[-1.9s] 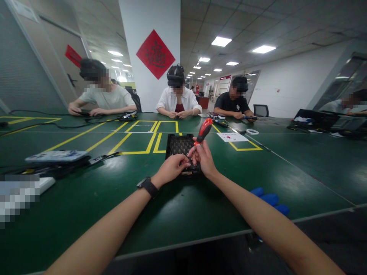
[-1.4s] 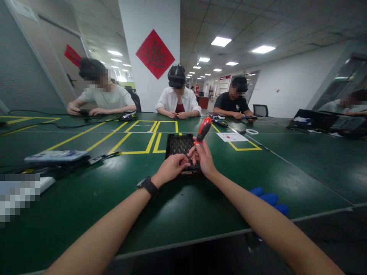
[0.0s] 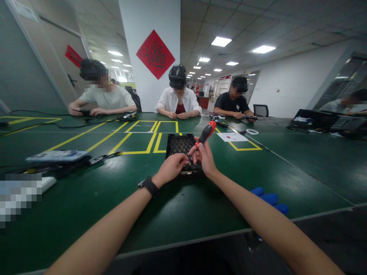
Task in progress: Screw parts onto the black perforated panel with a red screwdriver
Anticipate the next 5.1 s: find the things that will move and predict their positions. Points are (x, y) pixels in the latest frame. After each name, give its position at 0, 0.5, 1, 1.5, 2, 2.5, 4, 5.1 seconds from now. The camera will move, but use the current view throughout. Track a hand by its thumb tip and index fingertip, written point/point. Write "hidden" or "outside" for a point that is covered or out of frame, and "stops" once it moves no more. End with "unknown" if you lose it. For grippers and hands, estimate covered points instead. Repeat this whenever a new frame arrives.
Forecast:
black perforated panel: (185, 154) (186, 155) (185, 160) (185, 161) (185, 157) (183, 155) stops
left hand: (188, 162)/(188, 163) (174, 150)/(170, 145) (167, 161)/(167, 155) (168, 158)/(165, 164) (166, 154)/(165, 160) (167, 149)/(167, 148) (181, 158)/(183, 159) (180, 158)/(182, 160)
right hand: (200, 144)/(196, 139) (202, 142)/(202, 141) (199, 147)/(200, 143) (199, 150)/(201, 145) (205, 142)/(206, 141) (205, 143)/(203, 146) (204, 142)/(202, 144) (192, 152)/(190, 152)

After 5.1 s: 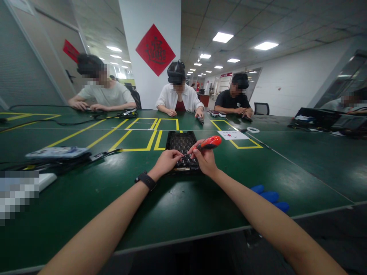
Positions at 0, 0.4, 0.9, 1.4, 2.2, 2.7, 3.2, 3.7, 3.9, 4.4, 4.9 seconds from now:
red and black screwdriver: (202, 146) (195, 151) (210, 142) (207, 143) (211, 143) (212, 146) (210, 144) (209, 141) (206, 138) stops
left hand: (182, 156)/(184, 157) (183, 157)/(184, 158) (182, 149)/(185, 152) (188, 153)/(189, 164) (190, 156)/(189, 167) (166, 153)/(170, 148) (165, 154)/(170, 150) (193, 162)/(191, 161) (192, 160)/(192, 161) (194, 161)/(191, 163) (193, 163)/(191, 161)
right hand: (194, 150)/(193, 149) (188, 157)/(188, 158) (206, 141)/(204, 142) (203, 142)/(202, 143) (208, 140)/(207, 142) (213, 140)/(211, 144) (212, 138)/(209, 143) (207, 138)/(205, 138) (203, 140)/(198, 137) stops

